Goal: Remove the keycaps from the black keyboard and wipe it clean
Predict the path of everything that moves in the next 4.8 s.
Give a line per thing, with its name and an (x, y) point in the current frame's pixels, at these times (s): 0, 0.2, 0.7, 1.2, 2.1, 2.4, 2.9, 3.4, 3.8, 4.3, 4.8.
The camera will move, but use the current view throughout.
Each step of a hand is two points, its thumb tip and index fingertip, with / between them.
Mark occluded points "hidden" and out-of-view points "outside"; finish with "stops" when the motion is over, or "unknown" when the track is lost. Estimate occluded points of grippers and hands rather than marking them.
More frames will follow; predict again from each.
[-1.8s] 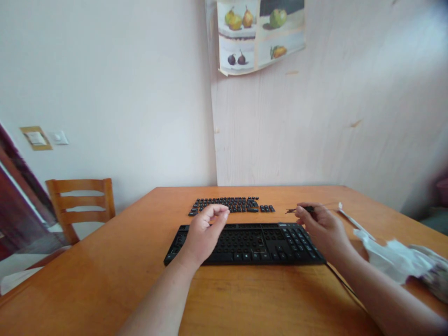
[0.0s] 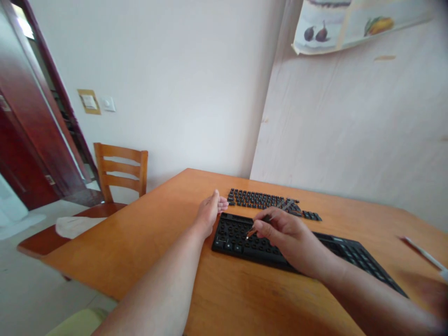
wire keycap puller: (267, 219) (238, 223) (229, 227) (227, 230) (234, 228) (242, 221) (256, 207) (256, 208) (249, 204) (245, 198) (238, 202)
black Ctrl keycap: (218, 244) (218, 244) (218, 244) (218, 244) (218, 245) (223, 237) (234, 211) (234, 205) (234, 205) (237, 202) (229, 206)
left hand: (218, 190)/(226, 202) (218, 189)/(227, 202) (219, 190)/(228, 204) (219, 191)/(228, 205) (225, 195)/(230, 207) (226, 196)/(230, 208) (235, 200)/(236, 206) (233, 203)/(233, 205) (234, 203)/(233, 205) (217, 191)/(217, 197) (218, 196)/(218, 202)
right hand: (258, 223)/(254, 226) (230, 229)/(229, 231) (222, 234)/(220, 237) (220, 238)/(220, 240) (226, 230)/(227, 234) (234, 219)/(234, 225) (247, 206)/(248, 206) (248, 206)/(248, 207) (241, 208)/(240, 205) (238, 203)/(240, 206) (234, 209)/(234, 211)

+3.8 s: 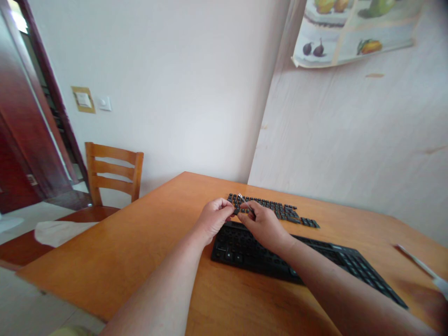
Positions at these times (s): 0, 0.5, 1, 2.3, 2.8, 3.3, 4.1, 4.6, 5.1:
wire keycap puller: (251, 210) (245, 204) (237, 208) (247, 212) (242, 231) (239, 236) (237, 244) (243, 228) (260, 213)
black Windows keycap: (228, 256) (228, 256) (228, 256) (228, 256) (228, 256) (228, 256) (230, 255) (231, 255) (241, 219)
left hand: (235, 209)/(234, 211) (217, 197)/(217, 202) (218, 201)/(218, 208) (222, 205)/(223, 212) (222, 205)/(223, 212) (222, 206)/(223, 212) (223, 206)/(224, 212) (225, 209)/(226, 215) (240, 209)/(241, 216)
right hand: (242, 215)/(241, 211) (239, 209)/(240, 212) (233, 215)/(233, 217) (237, 215)/(236, 223) (235, 242)/(232, 239) (229, 248)/(232, 249) (228, 256)/(230, 254) (231, 238)/(235, 241) (246, 214)/(249, 214)

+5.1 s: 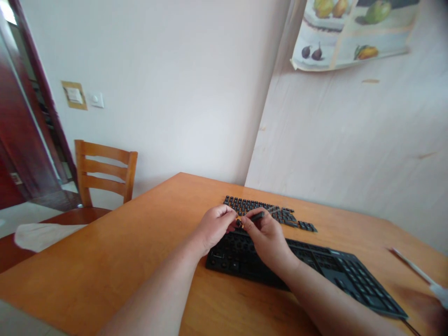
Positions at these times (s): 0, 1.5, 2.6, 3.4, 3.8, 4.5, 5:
wire keycap puller: (258, 217) (251, 215) (241, 211) (242, 211) (238, 214) (268, 210) (262, 223)
left hand: (237, 213)/(239, 221) (237, 218)/(235, 218) (217, 206)/(217, 208) (219, 207)/(219, 210) stops
right hand: (243, 218)/(247, 218) (243, 219)/(240, 214) (238, 221)/(237, 220) (240, 219)/(238, 218) (238, 220)/(234, 221) (264, 201)/(256, 214) (254, 227)/(250, 228)

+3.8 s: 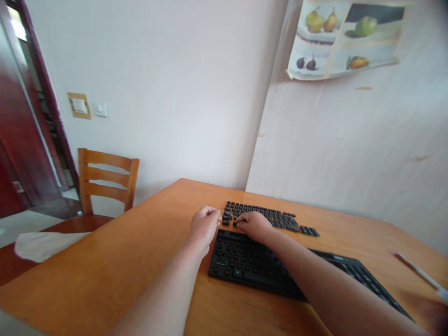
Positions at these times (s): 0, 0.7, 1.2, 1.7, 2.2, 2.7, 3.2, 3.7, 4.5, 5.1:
wire keycap puller: (239, 219) (270, 216) (265, 229) (250, 247) (246, 252) (246, 259) (253, 253) (267, 239) (271, 234) (262, 235)
black Alt keycap: (238, 273) (238, 273) (238, 273) (238, 273) (238, 273) (239, 274) (240, 276) (247, 260) (246, 234) (247, 233)
left hand: (220, 213)/(221, 216) (220, 213)/(220, 216) (222, 214)/(221, 218) (225, 215)/(225, 220) (227, 217)/(227, 222) (230, 219)/(229, 224) (240, 225)/(236, 233) (242, 230)/(239, 237) (248, 231)/(244, 231) (248, 226)/(246, 227)
right hand: (240, 226)/(236, 227) (265, 206)/(258, 220) (256, 234)/(253, 234) (244, 260)/(244, 262) (240, 263)/(241, 266) (239, 270)/(242, 275) (238, 253)/(246, 266) (252, 232)/(258, 246) (260, 225)/(260, 237) (251, 237)/(247, 233)

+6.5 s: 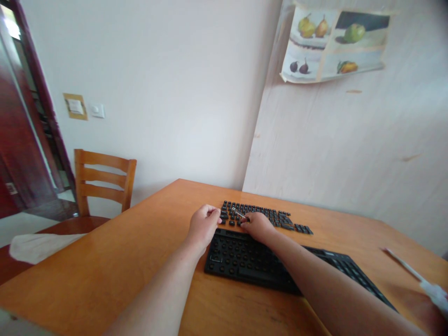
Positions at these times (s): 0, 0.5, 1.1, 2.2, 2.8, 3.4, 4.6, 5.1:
wire keycap puller: (244, 217) (244, 218) (266, 209) (257, 261) (245, 277) (239, 268) (248, 256) (264, 249)
long black spacebar keycap: (260, 278) (260, 278) (260, 278) hidden hidden (259, 275) (261, 275) (266, 299)
left hand: (221, 210)/(220, 215) (221, 211)/(221, 215) (223, 211)/(222, 216) (234, 222)/(232, 229) (236, 227)/(232, 234) (236, 229)/(233, 234) (237, 232)/(235, 235) (239, 232)/(236, 237)
right hand: (244, 226)/(243, 226) (242, 227)/(242, 226) (259, 208)/(256, 215) (253, 272)/(245, 268) (236, 281)/(240, 274) (230, 272)/(239, 269) (237, 254)/(248, 259) (255, 256)/(261, 259)

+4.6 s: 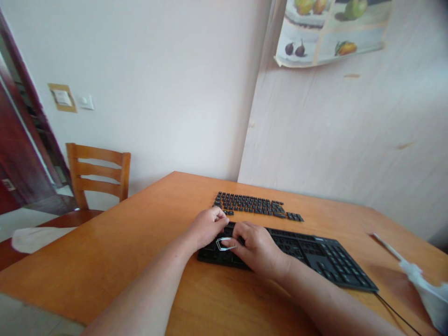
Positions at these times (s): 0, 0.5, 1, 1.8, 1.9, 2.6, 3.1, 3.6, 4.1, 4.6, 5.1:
wire keycap puller: (237, 242) (252, 235) (249, 283) (257, 223) (258, 223) (259, 217) (263, 214) (265, 214) (258, 219) (266, 207) (257, 210)
long black spacebar keycap: (249, 259) (252, 280) (252, 290) (247, 235) (247, 232) (243, 222) (242, 217) (240, 217) (240, 215) (251, 209) (245, 213)
left hand: (228, 220)/(226, 224) (229, 221)/(227, 225) (229, 221)/(227, 225) (233, 212)/(235, 222) (234, 213)/(234, 223) (230, 219)/(231, 215) (229, 217)/(230, 212) (227, 209)/(227, 215) (228, 208)/(227, 212) (220, 202)/(218, 206) (218, 202)/(217, 205)
right hand: (226, 241)/(237, 245) (244, 242)/(250, 245) (252, 296)/(255, 288) (242, 228)/(241, 234) (241, 228)/(242, 234) (250, 226)/(248, 216) (253, 222)/(253, 215) (252, 216)/(253, 211) (252, 221)/(249, 219) (262, 211)/(262, 212) (256, 215)/(255, 215)

